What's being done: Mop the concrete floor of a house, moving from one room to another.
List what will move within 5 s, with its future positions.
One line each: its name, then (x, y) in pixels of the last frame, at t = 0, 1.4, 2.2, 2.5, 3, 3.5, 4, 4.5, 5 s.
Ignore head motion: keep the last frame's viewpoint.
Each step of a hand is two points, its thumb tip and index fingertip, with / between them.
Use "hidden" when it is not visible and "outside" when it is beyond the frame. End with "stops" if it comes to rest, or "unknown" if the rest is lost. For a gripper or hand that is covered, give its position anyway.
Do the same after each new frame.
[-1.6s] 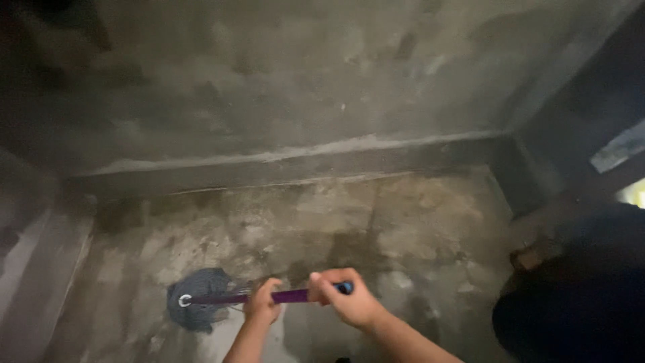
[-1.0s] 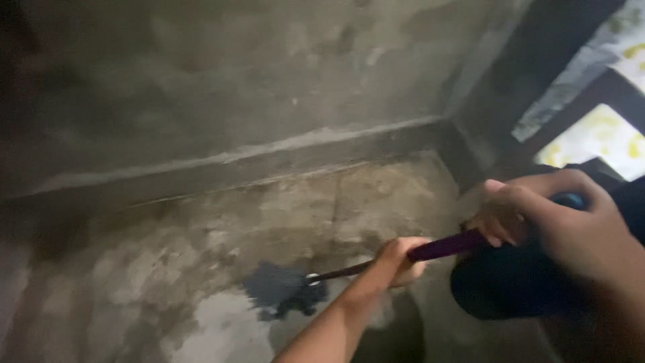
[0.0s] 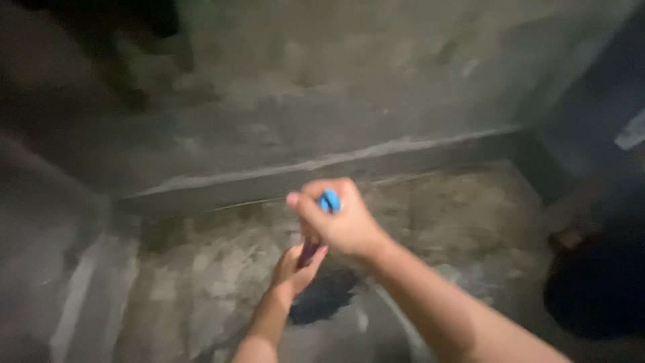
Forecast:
string mop with purple handle: (305, 260) outside outside outside outside outside outside outside outside
left hand: (323, 251)/(318, 253) (462, 298)/(468, 288) outside outside outside outside outside outside outside
right hand: (290, 204)/(307, 228) outside outside outside outside outside outside outside outside

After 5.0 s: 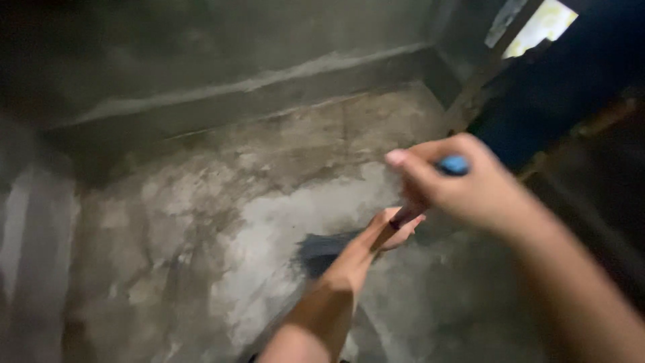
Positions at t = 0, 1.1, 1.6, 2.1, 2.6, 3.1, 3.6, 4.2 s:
string mop with purple handle: (388, 230) outside (256, 333) (427, 328) outside outside outside outside
left hand: (416, 219)/(415, 225) outside (320, 303)/(321, 299) (462, 297)/(462, 297) (317, 336)/(310, 335) outside outside/(394, 359) (629, 340)/(630, 325)
right hand: (391, 157)/(405, 190) outside (330, 292)/(320, 299) (446, 339)/(450, 329) (374, 306)/(372, 303) outside outside outside

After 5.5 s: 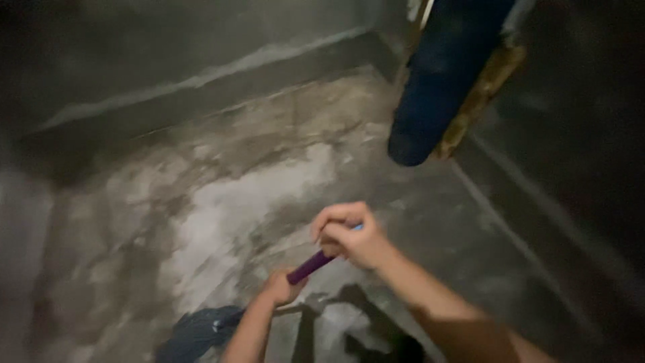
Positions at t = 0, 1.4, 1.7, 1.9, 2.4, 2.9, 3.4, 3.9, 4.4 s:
string mop with purple handle: (277, 288) (402, 172) (300, 214) (256, 247) outside (338, 320) (526, 323) outside outside
left hand: (306, 277)/(302, 275) (411, 185)/(406, 178) (322, 216)/(313, 212) (289, 235)/(276, 237) (221, 337)/(210, 328) (375, 295)/(376, 285) (539, 286)/(527, 269) (368, 349)/(368, 337) outside
right hand: (324, 226)/(319, 236) (491, 128)/(480, 131) (350, 173)/(343, 182) (292, 198)/(283, 206) (208, 314)/(204, 324) (441, 248)/(428, 253) (544, 302)/(540, 294) outside outside

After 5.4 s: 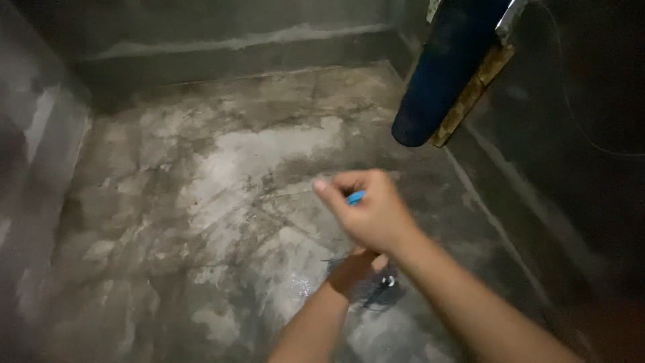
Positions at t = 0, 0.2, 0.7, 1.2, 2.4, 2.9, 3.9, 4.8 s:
string mop with purple handle: (377, 260) (331, 250) (67, 293) outside outside outside outside outside
left hand: (400, 240)/(395, 252) (359, 240)/(348, 252) (145, 268)/(147, 272) (35, 320)/(48, 316) (401, 320)/(400, 302) (237, 354)/(236, 341) outside outside
right hand: (321, 185)/(341, 210) (290, 162)/(306, 192) (4, 197)/(29, 231) outside (308, 342)/outside (175, 316)/(189, 345) outside outside

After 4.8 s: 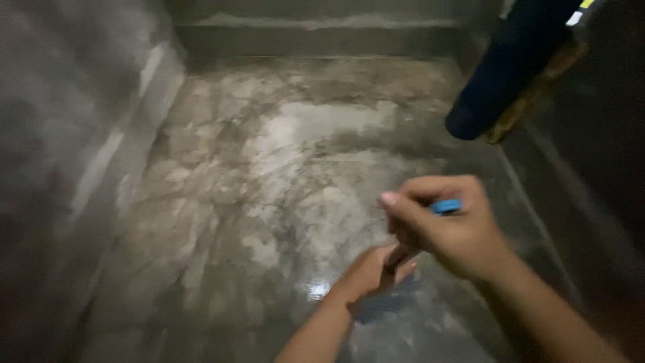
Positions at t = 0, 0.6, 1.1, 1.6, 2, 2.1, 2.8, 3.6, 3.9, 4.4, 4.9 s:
string mop with purple handle: (387, 270) (149, 343) (309, 296) (534, 290) (513, 301) (447, 304) outside outside outside outside outside
left hand: (410, 265)/(408, 259) (187, 345)/(180, 331) (333, 291)/(345, 278) (531, 281)/(527, 271) (508, 284)/(495, 267) (450, 284)/(433, 270) outside outside outside outside outside
right hand: (384, 200)/(392, 226) outside (364, 245)/(378, 262) (507, 242)/(526, 257) (540, 237)/(572, 257) (517, 229)/(547, 256) (273, 361)/outside outside outside (621, 322)/(636, 340) outside

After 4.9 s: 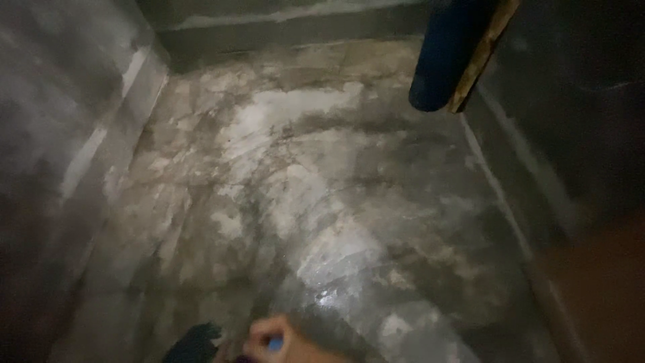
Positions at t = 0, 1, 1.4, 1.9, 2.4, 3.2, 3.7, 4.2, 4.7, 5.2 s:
string mop with purple handle: (234, 355) (639, 295) outside outside outside outside outside outside outside outside
left hand: (243, 360)/(242, 344) (610, 281)/(586, 283) (593, 332)/(552, 337) outside outside outside outside outside outside outside
right hand: (249, 355)/(266, 356) outside outside outside outside unknown

